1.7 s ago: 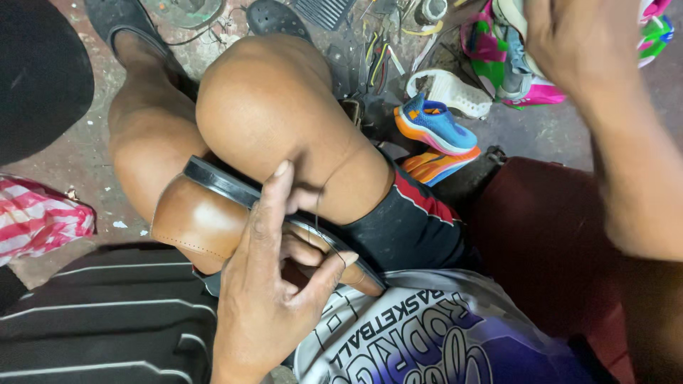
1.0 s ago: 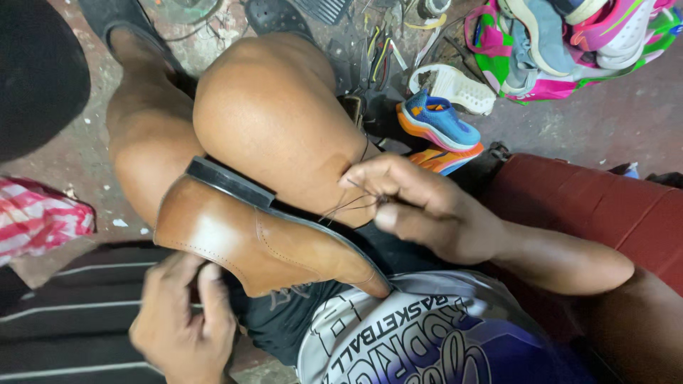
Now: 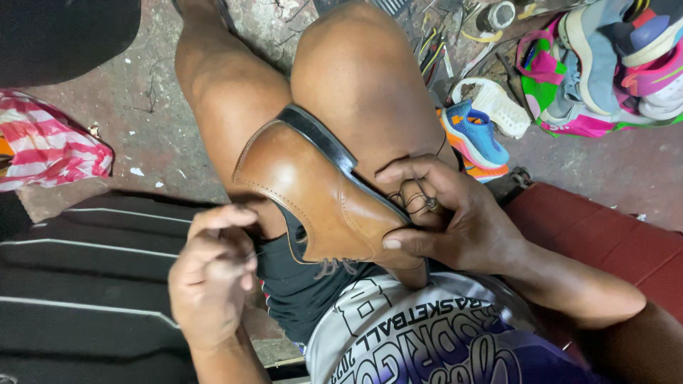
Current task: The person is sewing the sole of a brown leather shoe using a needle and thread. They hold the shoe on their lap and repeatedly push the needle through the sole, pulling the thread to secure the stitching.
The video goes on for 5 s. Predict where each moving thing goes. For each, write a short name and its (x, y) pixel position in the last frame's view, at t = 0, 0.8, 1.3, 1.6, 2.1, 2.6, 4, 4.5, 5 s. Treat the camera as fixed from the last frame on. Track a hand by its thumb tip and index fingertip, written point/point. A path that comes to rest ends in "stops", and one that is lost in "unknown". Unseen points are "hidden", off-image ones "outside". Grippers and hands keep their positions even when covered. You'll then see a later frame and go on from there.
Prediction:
brown leather shoe: (318, 201) (295, 201) (295, 206) (287, 212) (293, 207) (292, 209) (287, 234) (298, 244) (293, 254)
sewing awl with yellowish handle: (430, 203) (403, 210) (410, 215) (401, 202) (433, 180) (472, 151) hidden (360, 283) (343, 302)
black sewing thread: (408, 201) (385, 196) (400, 168) (385, 204) (400, 204) (453, 163) (409, 177) (407, 185) (408, 187)
left hand: (232, 254)/(238, 258) (143, 206)/(139, 227) (278, 228)/(281, 214) (281, 221)/(276, 207) (266, 206)/(270, 199) (293, 226)/(285, 211) (275, 283)/(258, 236) (289, 301)/(273, 248) (282, 303)/(282, 261)
right hand: (392, 245)/(386, 182) (371, 254)/(353, 195) (394, 262)/(365, 178) (402, 257)/(373, 175) (430, 207)/(433, 204) (471, 156)/(464, 187) (477, 187)/(455, 171) (400, 287)/(372, 271) (390, 305)/(359, 289)

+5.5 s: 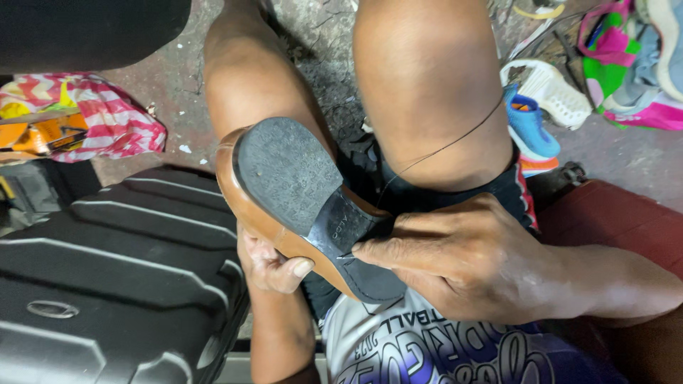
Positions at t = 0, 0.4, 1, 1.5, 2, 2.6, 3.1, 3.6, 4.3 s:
brown leather shoe: (307, 211) (317, 178) (313, 169) (316, 168) (319, 183) (341, 177) (330, 177) (323, 179) (311, 180)
sewing awl with yellowish handle: (349, 255) (376, 201) hidden hidden (427, 178) (455, 175) (445, 183) (386, 194) hidden
black sewing thread: (432, 155) (432, 137) (445, 127) (447, 121) (369, 162) (282, 207) (362, 167) (441, 128) (423, 129)
left hand: (305, 263)/(285, 197) (350, 237)/(336, 206) (368, 225)/(344, 203) (365, 221)/(345, 199) (238, 212)/(223, 192) (252, 212)/(243, 206) (290, 180)/(298, 197) (321, 209)/(328, 208) (325, 219)/(325, 190)
right hand: (405, 267)/(365, 245) (411, 208)/(381, 198) (402, 207)/(374, 183) (386, 207)/(381, 187) (406, 194)/(387, 190) (426, 192)/(409, 186) (420, 196)/(400, 189) (407, 202)/(392, 191) (407, 218)/(377, 185)

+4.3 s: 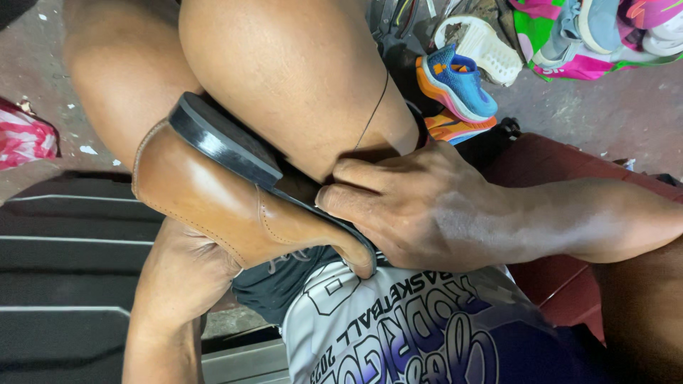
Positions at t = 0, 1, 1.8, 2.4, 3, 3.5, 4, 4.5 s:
brown leather shoe: (248, 197) (254, 197) (245, 170) (253, 190) (238, 188) (239, 230) (242, 242) (250, 214)
sewing awl with yellowish handle: hidden (334, 201) (393, 162) (374, 191) (355, 219) (348, 198) (289, 292) (309, 250)
black sewing thread: (371, 115) (390, 101) (362, 162) hidden hidden hidden hidden hidden
left hand: (275, 236)/(269, 202) (260, 229)/(265, 218) (311, 227)/(283, 208) (226, 222)/(213, 240) (199, 254)/(158, 249) (235, 281)/(191, 213) (246, 294)/(210, 231) (293, 284)/(274, 246)
right hand: (368, 227)/(327, 197) (353, 210)/(363, 174) (406, 184)/(443, 156) (436, 232)/(443, 216) (324, 259)/(318, 183) (392, 209)/(367, 193) (353, 285)/(303, 281) (380, 257)/(319, 242)

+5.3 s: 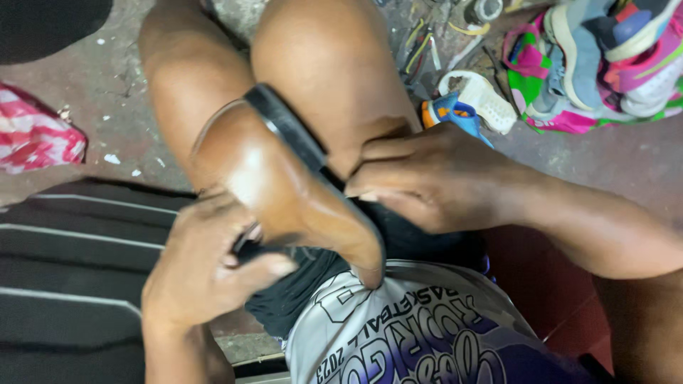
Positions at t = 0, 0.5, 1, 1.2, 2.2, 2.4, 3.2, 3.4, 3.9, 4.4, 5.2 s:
brown leather shoe: (290, 187) (304, 182) (317, 188) (311, 183) (320, 184) (299, 188) (276, 182) (282, 186) (277, 179) (282, 187) (280, 182)
sewing awl with yellowish handle: (385, 196) (413, 177) (421, 180) (421, 175) (428, 180) (415, 188) hidden hidden hidden (351, 194) (409, 161)
black sewing thread: hidden (234, 223) (244, 225) (248, 227) (260, 213) hidden hidden hidden hidden hidden (373, 172)
left hand: (287, 255)/(255, 232) (69, 225)/(116, 238) (288, 216)/(289, 199) (235, 212)/(229, 220) (206, 180)/(227, 185) (267, 198)/(275, 207) (288, 212)/(282, 204) (283, 207)/(283, 213) (304, 186)/(286, 115) (286, 218)/(279, 186) (282, 224)/(240, 199)
right hand: (371, 204)/(353, 193) (390, 191)/(376, 184) (391, 192)/(378, 185) (394, 192)/(383, 187) (395, 196)/(383, 189) (392, 201)/(375, 194) (379, 218)/(353, 193) (373, 218)/(355, 195) (366, 223)/(347, 191) (375, 212)/(365, 187) (420, 177)/(470, 160)

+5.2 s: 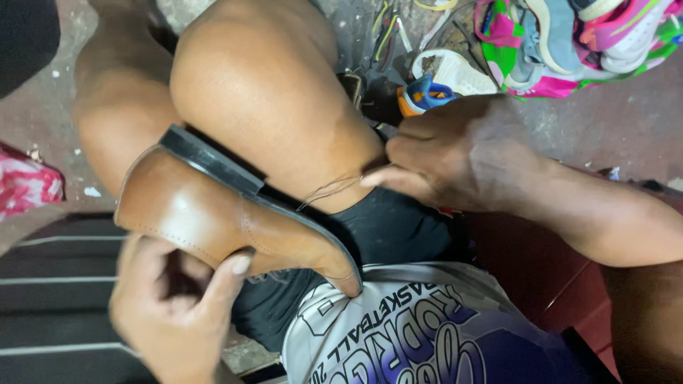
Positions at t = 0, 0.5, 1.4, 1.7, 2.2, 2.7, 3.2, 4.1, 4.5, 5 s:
brown leather shoe: (235, 215) (249, 195) (227, 226) (232, 220) (218, 222) (172, 221) (198, 199) (222, 215) (204, 207) (210, 218)
sewing awl with yellowish handle: (365, 174) (362, 204) (292, 229) (315, 228) (316, 231) (271, 255) (299, 240) (341, 218) (321, 215) (314, 212)
black sewing thread: (329, 190) (355, 207) (237, 263) (242, 262) (233, 263) (243, 261) (292, 205) (335, 160) (355, 148) (344, 147)
left hand: (242, 258)/(195, 240) (338, 215)/(335, 198) (188, 295)/(168, 279) (180, 296)/(154, 281) (173, 287)/(170, 273) (302, 259)/(224, 190) (330, 253)/(238, 168) (206, 263)/(198, 257) (70, 238)/(72, 296) (209, 256)/(202, 245)
right hand: (378, 189)/(427, 164) (368, 227)/(393, 187) (314, 243)/(298, 222) (318, 241)/(317, 231) (310, 251)/(307, 241) (287, 272)/(282, 245) unknown

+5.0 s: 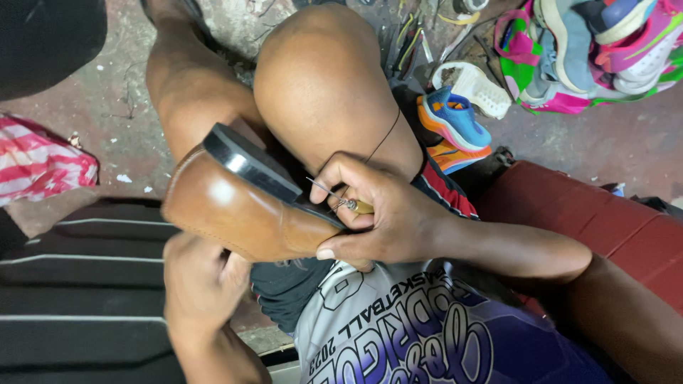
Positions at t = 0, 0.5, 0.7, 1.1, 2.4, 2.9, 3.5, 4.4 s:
brown leather shoe: (258, 205) (266, 208) (266, 204) (266, 208) (272, 191) (258, 246) (255, 247) (273, 204)
sewing awl with yellowish handle: (351, 204) (373, 205) (351, 191) (414, 166) (342, 160) (321, 218) (295, 290) (330, 225)
black sewing thread: (379, 147) (367, 158) (342, 200) (369, 184) (342, 181) (378, 143) (367, 160) (360, 152)
left hand: (254, 238)/(247, 229) (283, 237)/(266, 211) (272, 229)/(264, 214) (258, 246)/(265, 237) (311, 235)/(296, 227) (245, 301)/(237, 261) (256, 298)/(237, 240) (241, 250)/(263, 232)
right hand: (326, 257)/(319, 203) (382, 253)/(345, 159) (374, 250)/(332, 166) (392, 184)/(395, 182) (358, 172)/(345, 191) (391, 245)/(360, 230) (354, 279)/(305, 276) (372, 224)/(339, 217)

